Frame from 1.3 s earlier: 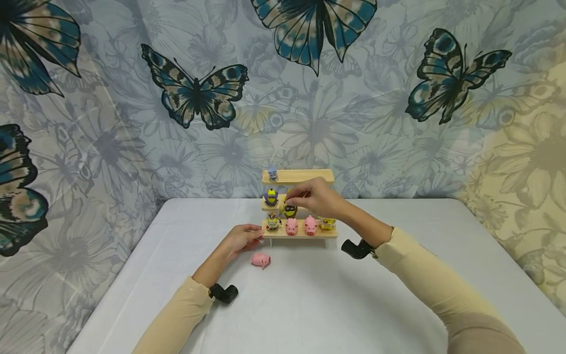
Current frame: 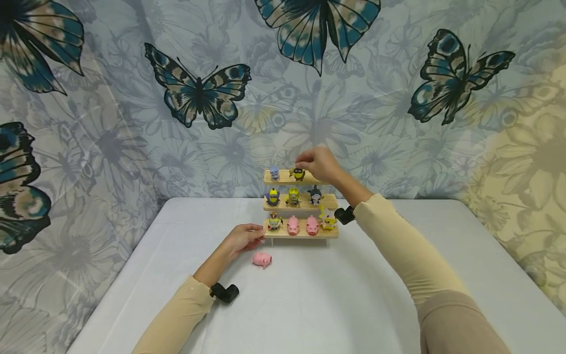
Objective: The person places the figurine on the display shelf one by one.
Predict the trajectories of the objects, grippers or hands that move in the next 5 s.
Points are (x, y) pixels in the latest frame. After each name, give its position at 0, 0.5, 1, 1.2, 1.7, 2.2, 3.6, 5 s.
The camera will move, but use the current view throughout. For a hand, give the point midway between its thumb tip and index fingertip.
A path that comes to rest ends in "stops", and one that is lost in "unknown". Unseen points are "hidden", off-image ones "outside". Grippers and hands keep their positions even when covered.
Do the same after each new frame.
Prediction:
right hand: (303, 164) (303, 162) (301, 162) (303, 160) (293, 174) (280, 222) (271, 272) (282, 258)

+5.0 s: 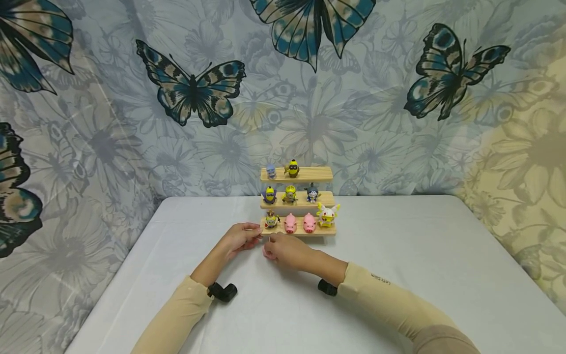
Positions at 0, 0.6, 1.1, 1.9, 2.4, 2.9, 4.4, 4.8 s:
pink pig figurine: (267, 253) (271, 257) (270, 259) (271, 241) (285, 214) (299, 195) (316, 169) (316, 170)
right hand: (280, 257) (281, 258) (277, 262) (275, 243) (288, 218) (301, 196) (323, 167) (339, 176)

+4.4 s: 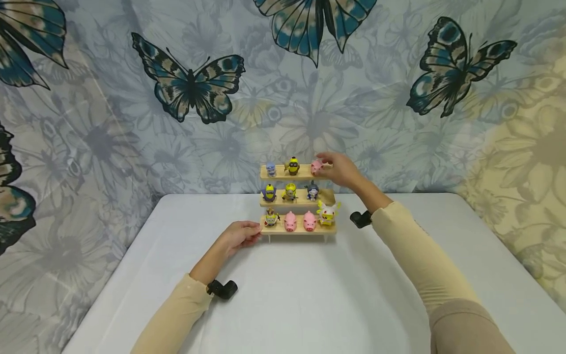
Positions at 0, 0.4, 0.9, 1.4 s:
right hand: (323, 164) (340, 174) (351, 193) (352, 210)

